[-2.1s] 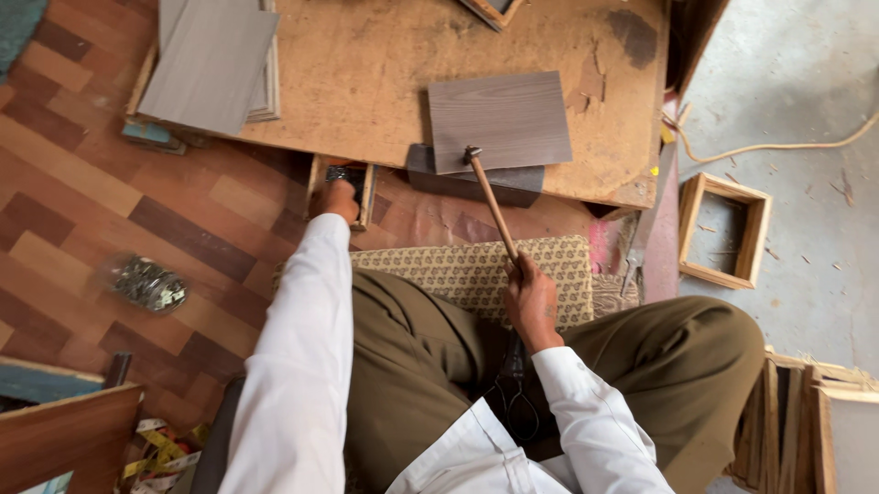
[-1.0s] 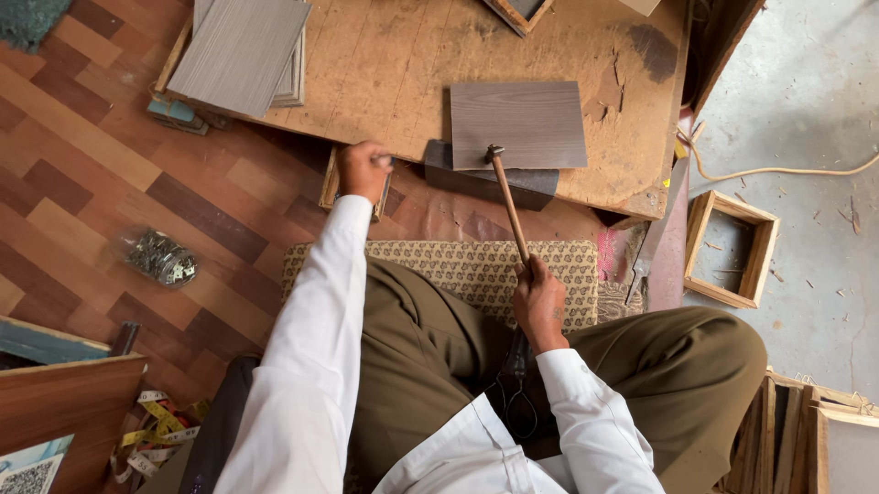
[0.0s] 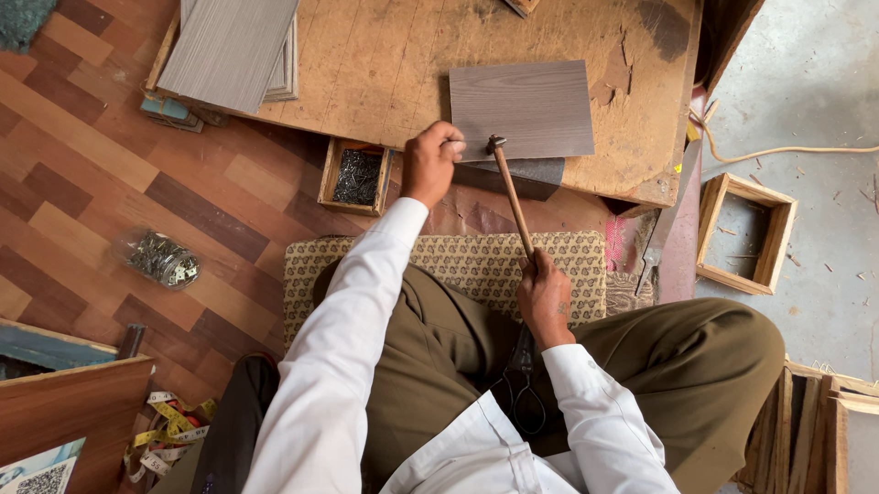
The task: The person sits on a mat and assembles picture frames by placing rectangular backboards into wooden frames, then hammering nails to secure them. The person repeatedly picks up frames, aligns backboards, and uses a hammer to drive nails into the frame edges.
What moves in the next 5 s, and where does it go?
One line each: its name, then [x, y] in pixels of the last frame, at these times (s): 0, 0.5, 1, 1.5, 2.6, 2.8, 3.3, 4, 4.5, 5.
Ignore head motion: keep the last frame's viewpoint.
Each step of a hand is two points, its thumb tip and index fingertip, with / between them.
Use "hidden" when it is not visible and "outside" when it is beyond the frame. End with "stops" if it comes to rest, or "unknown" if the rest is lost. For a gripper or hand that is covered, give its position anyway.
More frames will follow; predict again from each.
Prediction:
wooden-handled hammer: [514, 200] [514, 200] [510, 195] [513, 201] [516, 190] [517, 198] [627, 186] [616, 190] [616, 190] [610, 183]
grey wood-grain backboard: [521, 111] [521, 111] [521, 111] [521, 111] [521, 111] [521, 111] [521, 111] [484, 120] [479, 99] [484, 98]
left hand: [456, 143]/[459, 143] [468, 155]/[470, 153] [475, 158]/[474, 155] [479, 156]/[478, 154] [462, 152]/[467, 142] [461, 156]/[468, 143] [457, 152]/[454, 141] [478, 189]/[452, 142] [428, 160]/[446, 139] [352, 149]/[354, 156]
right hand: [525, 258]/[531, 252] [526, 260]/[531, 254] [527, 261]/[537, 247] [531, 263]/[536, 253] [540, 259]/[547, 245] [539, 260]/[544, 256] [624, 188]/[651, 177] [459, 254]/[461, 228] [595, 218]/[612, 209] [575, 242]/[600, 210]

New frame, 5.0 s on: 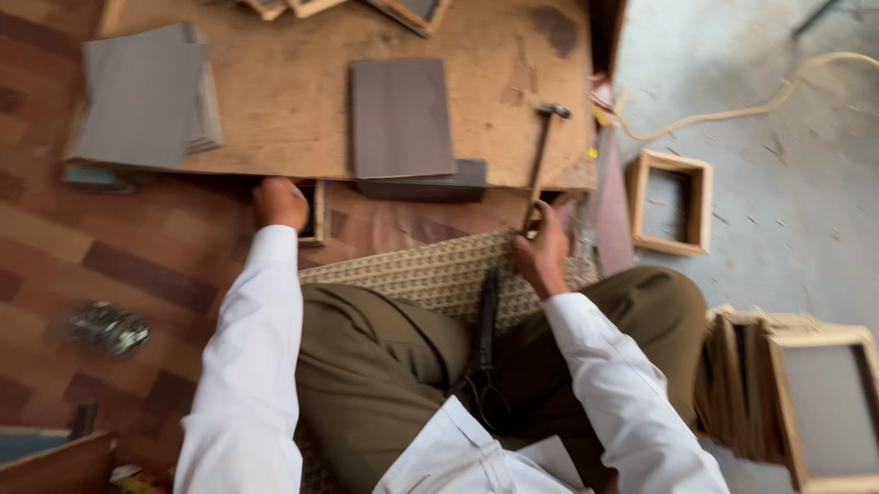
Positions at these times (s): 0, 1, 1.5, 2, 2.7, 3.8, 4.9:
wooden-handled hammer: [537, 176] [523, 174] [523, 174] [523, 174] [529, 170] [461, 203] [465, 191]
left hand: [292, 185]/[295, 191] [304, 208]/[308, 206] [300, 211]/[306, 204] [369, 163]/[373, 163] [409, 167]/[412, 167] [416, 168]/[419, 169] [404, 168]/[406, 165]
right hand: [520, 237]/[537, 202] [515, 241]/[527, 202] [514, 241]/[525, 202] [514, 240]/[527, 203] [532, 212]/[518, 214] [499, 264]/[505, 249] [499, 256]/[502, 242]

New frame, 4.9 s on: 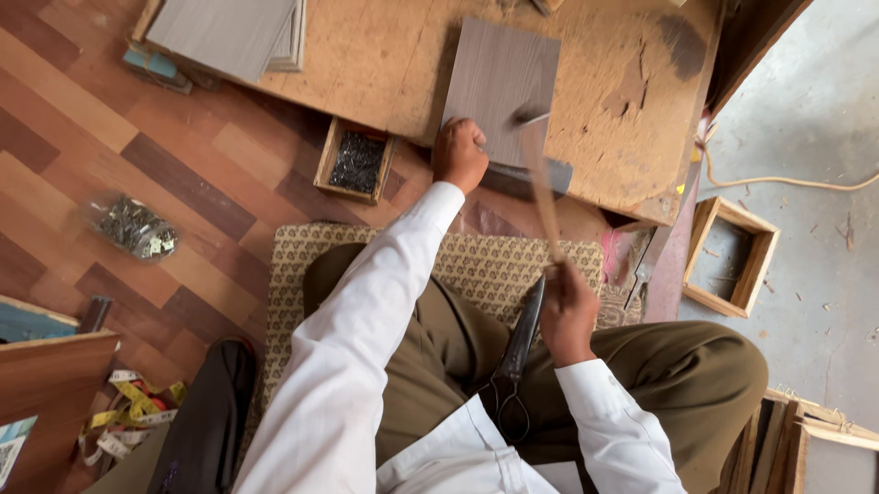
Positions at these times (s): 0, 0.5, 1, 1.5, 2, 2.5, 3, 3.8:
wooden-handled hammer: [543, 192] [565, 193] [546, 197] [605, 217] [601, 230] stops
grey wood-grain backboard: [500, 93] [500, 93] [500, 93] [501, 95] [540, 157] [507, 190] stops
small metal frame hanger: hidden hidden hidden hidden hidden hidden [176, 247] [249, 223]
left hand: [472, 146]/[476, 143] [474, 144]/[477, 140] [474, 134]/[479, 131] [450, 140]/[445, 143] [542, 239]/[540, 237] [251, 258]/[236, 250] [181, 245]/[179, 245] [254, 221]/[255, 218]
right hand: [552, 267]/[558, 253] [560, 275]/[560, 265] [551, 268]/[547, 266] [589, 258]/[595, 254] [554, 217]/[556, 210] [618, 172]/[612, 164] [590, 231]/[588, 227] [547, 251]/[544, 240]

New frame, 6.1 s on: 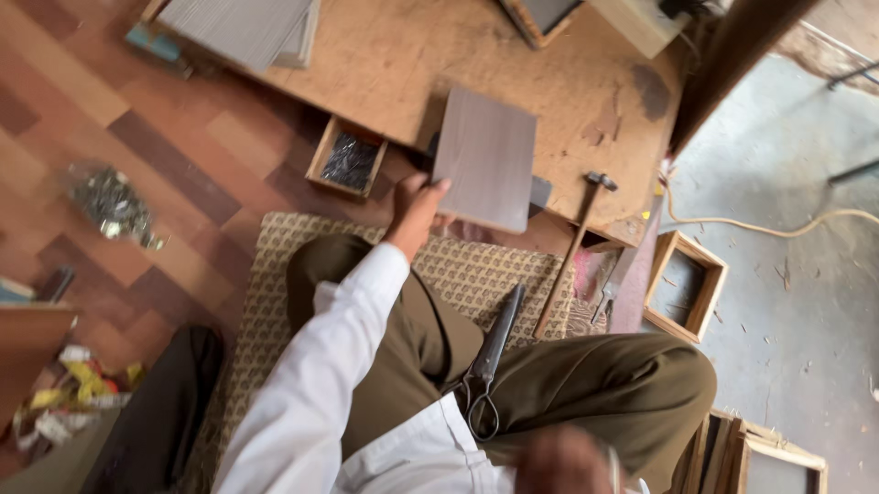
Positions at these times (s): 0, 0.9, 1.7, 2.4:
grey wood-grain backboard: [485, 159] [498, 145] stops
left hand: [446, 182]/[444, 188] [482, 211]/[484, 209] stops
right hand: [549, 479]/[546, 470] [502, 217]/[505, 216] [506, 216]/[500, 218] [502, 212]/[496, 214]

